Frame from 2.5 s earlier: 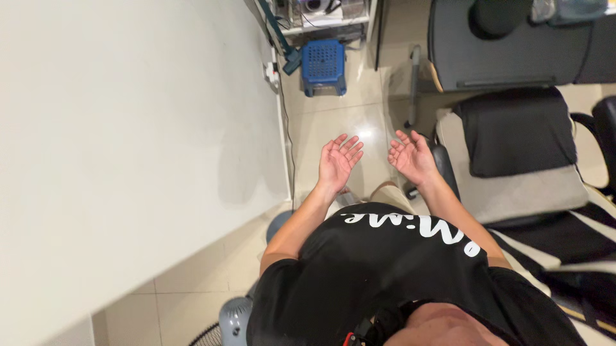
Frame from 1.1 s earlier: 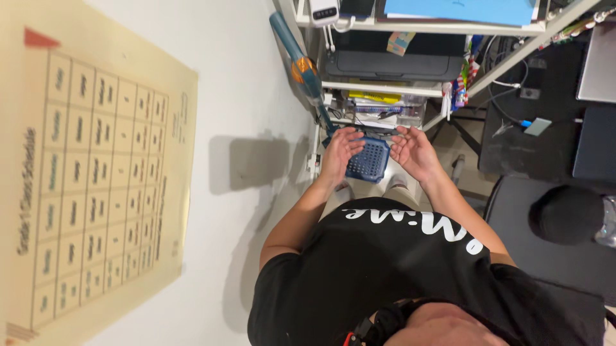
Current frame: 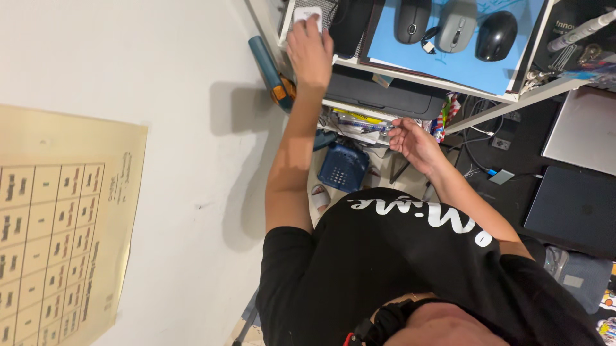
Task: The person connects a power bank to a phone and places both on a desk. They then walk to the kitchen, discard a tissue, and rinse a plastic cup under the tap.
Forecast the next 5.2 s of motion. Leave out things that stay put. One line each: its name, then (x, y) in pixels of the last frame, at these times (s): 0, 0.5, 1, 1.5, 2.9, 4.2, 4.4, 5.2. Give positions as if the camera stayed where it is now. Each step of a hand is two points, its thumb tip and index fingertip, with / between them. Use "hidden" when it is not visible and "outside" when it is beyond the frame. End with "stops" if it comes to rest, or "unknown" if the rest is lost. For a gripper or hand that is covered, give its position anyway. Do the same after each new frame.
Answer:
white power bank with built-in cables: (307, 21) (305, 31) (293, 31) (292, 27) (297, 19) stops
left hand: (326, 32)/(315, 15) (359, 42)/(329, 24) (356, 45)/(325, 19) (349, 57)/(328, 22) (347, 49)/(329, 6) (327, 54)/(321, 50) (324, 55)/(321, 50) (329, 53)/(321, 47)
right hand: (406, 121)/(395, 124) (407, 123)/(396, 126) (392, 118)/(381, 122) (367, 117)/(355, 120) (360, 93)/(349, 96) (352, 59)/(342, 56) (353, 52)/(345, 50) (342, 42)/(345, 50)

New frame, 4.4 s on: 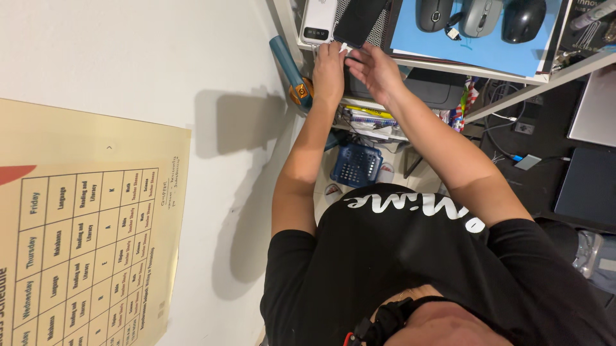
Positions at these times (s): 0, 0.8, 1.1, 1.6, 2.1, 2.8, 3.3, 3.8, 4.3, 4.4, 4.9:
white power bank with built-in cables: (319, 19) (319, 19) (320, 17) (327, 24) (330, 64) (351, 107) (369, 117) (384, 124) (391, 125) stops
black smartphone: (359, 17) (362, 14) (364, 14) (366, 19) (368, 44) (397, 84) (420, 107) (442, 114) (450, 118) (454, 126) (450, 117)
left hand: (344, 52)/(339, 47) (348, 49)/(340, 44) (338, 56)/(332, 38) (336, 29)/(303, 14) (332, 75)/(338, 68) (370, 134)/(364, 127) (384, 147)/(376, 140) (394, 157)/(392, 149) (399, 159)/(397, 151) stops
right hand: (372, 47)/(362, 45) (359, 37)/(362, 46) (363, 37)/(363, 45) (366, 43)/(367, 49) (375, 77)/(371, 78) (389, 128)/(389, 119) (410, 129)/(417, 108) (438, 133)/(441, 110) (445, 139)/(451, 118) (446, 138)/(450, 117) (447, 134)/(448, 114)

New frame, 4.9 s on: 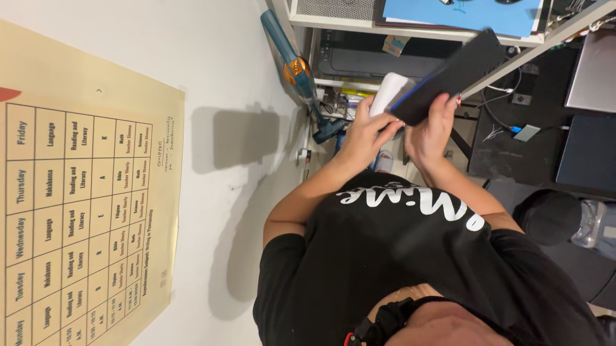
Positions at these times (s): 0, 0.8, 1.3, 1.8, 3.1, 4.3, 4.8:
white power bank with built-in cables: (389, 93) (394, 82) (391, 89) (395, 83) (405, 87) (396, 93) (394, 91)
black smartphone: (447, 78) (455, 59) (522, 42) (471, 101) (438, 117) (409, 136) (406, 136)
left hand: (399, 127)/(397, 120) (408, 112)/(400, 102) (376, 101)/(381, 112) (371, 91)/(388, 76) (378, 111)/(384, 97) (396, 98)/(386, 77) (394, 95)/(387, 77)
right hand: (444, 96)/(445, 76) (448, 82)/(453, 63) (519, 61)/(527, 40) (460, 77)/(433, 68) (437, 79)/(420, 70) (417, 95)/(408, 77) (414, 94)/(408, 76)

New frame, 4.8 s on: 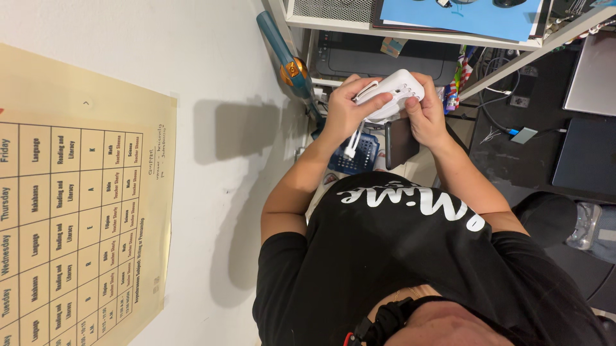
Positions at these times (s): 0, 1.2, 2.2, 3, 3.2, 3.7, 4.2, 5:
black smartphone: (401, 140) (431, 121) (410, 152) (399, 155) stops
left hand: (389, 99)/(383, 81) (356, 83)/(380, 71) (378, 105)/(372, 76) (392, 113)/(382, 93) (392, 111)/(382, 92) (392, 112)/(381, 99) (393, 111)/(380, 93) (395, 111)/(381, 92)
right hand: (409, 99)/(404, 80) (431, 79)/(409, 73) (431, 100)/(414, 76) (413, 109)/(403, 85) (413, 108)/(403, 85) stops

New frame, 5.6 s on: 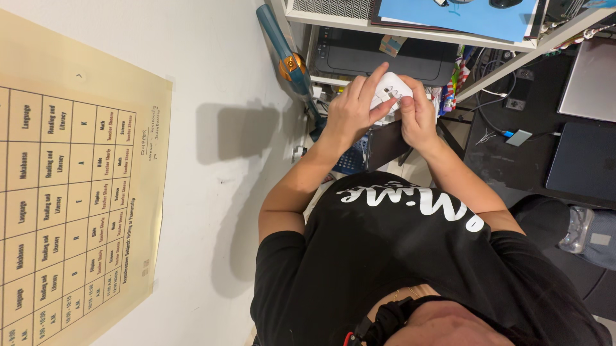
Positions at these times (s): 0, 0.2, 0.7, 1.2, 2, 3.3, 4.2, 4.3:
white power bank with built-in cables: (387, 95) (390, 96) (385, 97) (383, 100) (387, 98) (377, 85) stops
black smartphone: (388, 143) (390, 143) (392, 144) (395, 151) (391, 144) (381, 130) (385, 131) (387, 132)
left hand: (394, 98)/(383, 64) (393, 99)/(388, 63) (395, 108)/(383, 77) (393, 113)/(375, 94) (390, 109)/(384, 86) (384, 92)/(371, 75) stops
right hand: (405, 98)/(396, 80) (408, 96)/(399, 78) (409, 98)/(400, 80) (398, 100)/(394, 91) (400, 95)/(400, 85) (392, 94)/(397, 79) (399, 87)/(416, 65) (399, 87)/(412, 63)

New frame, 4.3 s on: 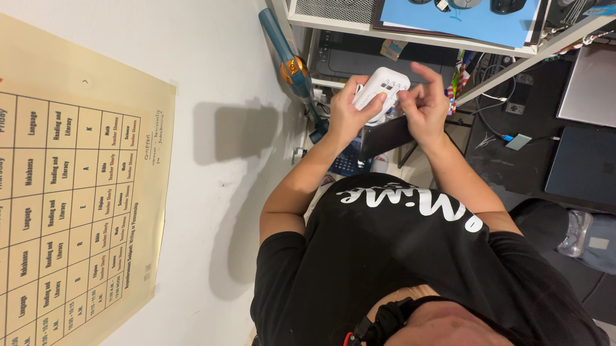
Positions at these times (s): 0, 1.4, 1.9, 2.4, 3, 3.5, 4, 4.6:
white power bank with built-in cables: (380, 91) (394, 93) (384, 94) (383, 99) (383, 99) (388, 98) stops
black smartphone: (388, 136) (421, 145) (403, 147) (401, 150) stops
left hand: (384, 96)/(373, 83) (378, 141)/(378, 71) (389, 113)/(380, 65) (391, 107)/(386, 71) (392, 108)/(380, 68) (395, 109)/(399, 90) (398, 111)/(396, 98) (397, 110)/(379, 80)
right hand: (401, 91)/(414, 67) (424, 80)/(402, 78) (408, 91)/(398, 91) (404, 94)/(397, 95) (403, 96)/(393, 94) (406, 94)/(396, 92) stops

